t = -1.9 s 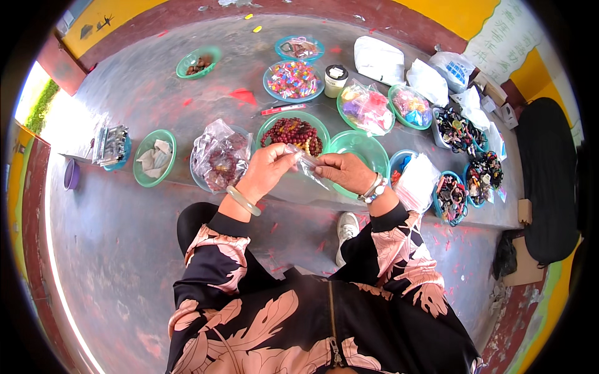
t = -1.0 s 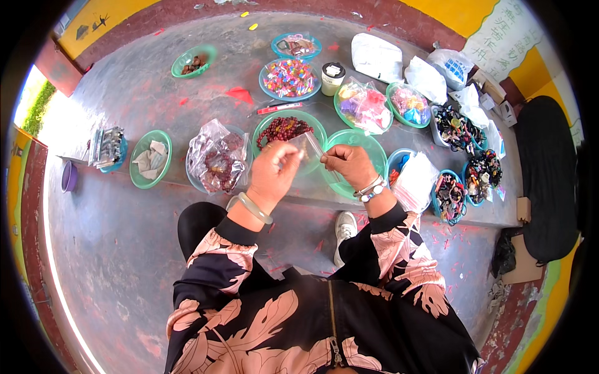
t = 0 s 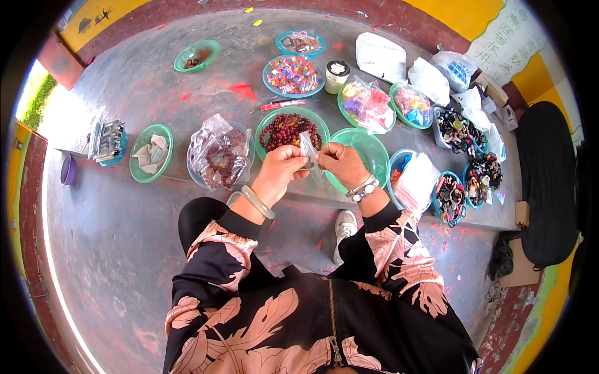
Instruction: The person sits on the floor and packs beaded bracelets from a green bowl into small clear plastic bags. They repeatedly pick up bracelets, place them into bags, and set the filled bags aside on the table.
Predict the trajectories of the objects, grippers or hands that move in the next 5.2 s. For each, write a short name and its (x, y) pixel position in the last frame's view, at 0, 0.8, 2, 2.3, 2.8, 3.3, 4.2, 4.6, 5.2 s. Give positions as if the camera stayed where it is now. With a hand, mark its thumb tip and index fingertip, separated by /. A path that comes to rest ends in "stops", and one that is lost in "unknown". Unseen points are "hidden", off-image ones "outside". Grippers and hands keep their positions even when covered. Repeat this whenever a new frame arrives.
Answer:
clear plastic zip bag: (308, 151) (297, 176) (251, 164) (245, 166) (247, 165) (257, 164) (310, 174) (309, 162) (299, 165)
dark red beaded bracelets: hidden hidden hidden hidden (288, 150) (302, 152) (315, 146) (315, 152) (301, 157)
left hand: (305, 157)/(307, 156) (288, 160)/(286, 158) (232, 151)/(227, 154) (227, 152)/(221, 156) (228, 152)/(224, 158) (239, 151)/(235, 155) (297, 156)/(292, 160) (294, 153)/(290, 158) (294, 151)/(288, 156)
right hand: (316, 158)/(322, 162) (304, 175)/(311, 168) (301, 137)/(303, 135) (280, 144)/(276, 135) (291, 149)/(286, 144) (310, 146)/(309, 142) (336, 145)/(326, 131) (331, 151)/(323, 141) (306, 162)/(300, 152)

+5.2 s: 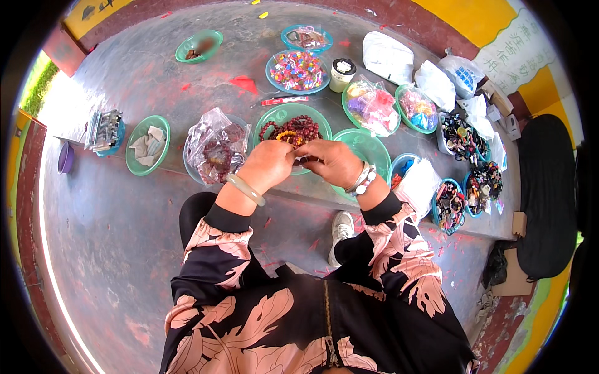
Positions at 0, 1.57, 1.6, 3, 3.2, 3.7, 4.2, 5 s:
clear plastic zip bag: (299, 166) (252, 142) (253, 142) (298, 167) (296, 166) (297, 158) (296, 149) (311, 131)
dark red beaded bracelets: (302, 159) (238, 164) (239, 164) hidden hidden hidden hidden hidden
dark red beaded bracelets: hidden (306, 141) (309, 135) (303, 157) (298, 159) hidden hidden hidden
left hand: (294, 152)/(288, 156) (239, 133)/(236, 136) (240, 134)/(237, 136) (288, 151)/(285, 153) (287, 152)/(285, 154) (280, 145)/(282, 151) (278, 121)/(287, 128) (294, 146)/(294, 140)
right hand: (307, 164)/(301, 154) (310, 146)/(313, 141) (311, 142)/(315, 138) (308, 162)/(305, 151) (302, 163)/(298, 152) (315, 172)/(309, 140) (303, 157)/(297, 148) (320, 133)/(311, 129)

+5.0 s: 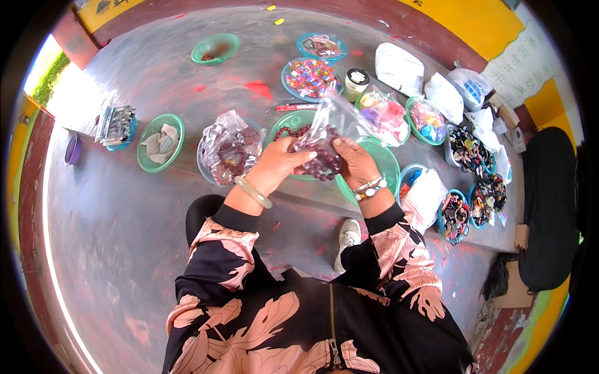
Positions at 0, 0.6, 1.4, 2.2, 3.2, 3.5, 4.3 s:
clear plastic zip bag: (328, 138) (324, 137) (332, 138) (329, 139) (312, 151) (314, 153) (274, 142)
left hand: (311, 152)/(311, 146) (307, 145)/(307, 137) (315, 150)/(316, 139) (310, 154)/(312, 136) (297, 137)/(307, 135) (302, 134)/(314, 137) (274, 138)/(282, 140)
right hand: (336, 140)/(327, 136) (340, 138)/(324, 135) (355, 131)/(340, 127) (349, 134)/(342, 122) (340, 139)/(331, 137) (337, 138)/(332, 137) (344, 135)/(334, 135)

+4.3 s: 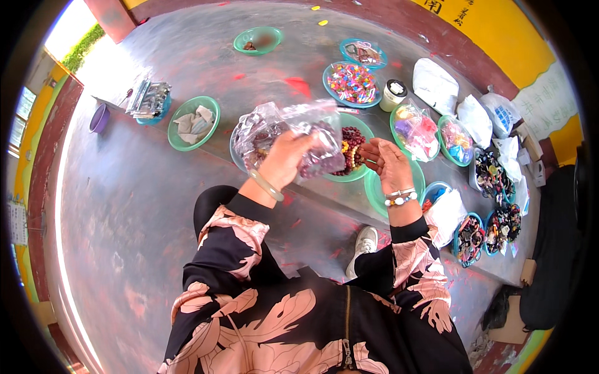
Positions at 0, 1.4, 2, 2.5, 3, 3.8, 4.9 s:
clear plastic zip bag: (314, 138) (261, 136) (267, 136) stops
left hand: (317, 134)/(324, 137) (241, 139)/(230, 137) (261, 133)/(242, 125) (261, 136)/(247, 123) (236, 139)/(225, 136) (248, 123)/(233, 115) (363, 199)/(353, 197)
right hand: (383, 142)/(373, 141) (359, 155)/(350, 160) (354, 158)/(346, 163) (354, 161)/(347, 166) (355, 162)/(348, 167) (436, 151)/(427, 150) (437, 223)/(439, 222)

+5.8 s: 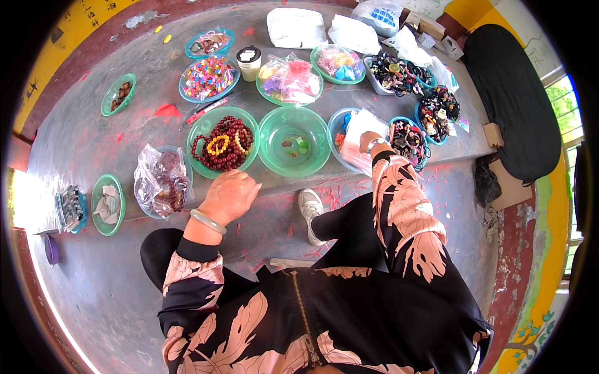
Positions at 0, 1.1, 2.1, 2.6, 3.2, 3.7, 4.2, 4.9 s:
clear plastic zip bag: (365, 134) (283, 187) (248, 178) (247, 176) (250, 167) (240, 152) (239, 145) (253, 138)
left hand: (256, 187)/(248, 189) (253, 178)/(250, 145) (239, 167)/(233, 172) (240, 170)/(233, 170) (240, 168)/(234, 169) (240, 159)/(232, 159) (242, 159)/(247, 162) (243, 162)/(248, 161)
right hand: (362, 145)/(364, 144) (286, 174)/(273, 180) (257, 170)/(258, 171) (261, 172)/(261, 172) (264, 165)/(268, 168) (257, 160)/(262, 159) (252, 166)/(253, 162) (253, 162)/(253, 160)

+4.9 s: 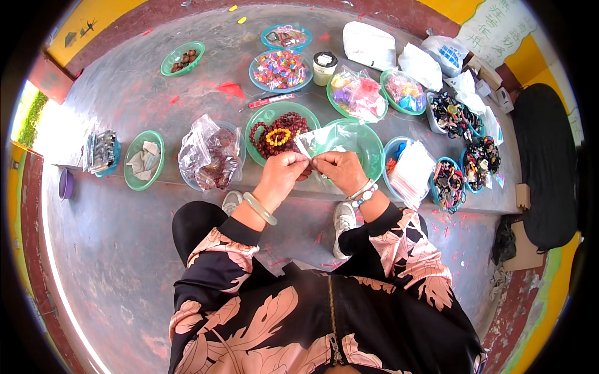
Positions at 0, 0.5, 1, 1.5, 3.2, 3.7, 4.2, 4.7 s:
clear plastic zip bag: (321, 141) (314, 144) (315, 154) (307, 156) (302, 153) (309, 154) (319, 149) (310, 153)
left hand: (306, 161)/(310, 161) (306, 165)/(309, 166) (298, 159)/(301, 161) (303, 162)/(299, 164) (314, 178)/(305, 181) (321, 189)/(311, 194) (318, 183)/(308, 186) (325, 192)/(314, 197)
right hand: (316, 164)/(315, 162) (318, 165)/(315, 167) (325, 156)/(320, 160) (320, 162)/(321, 159) (306, 162)/(299, 151) (306, 155)/(300, 143) (314, 157)/(306, 135) (312, 147)/(296, 134)

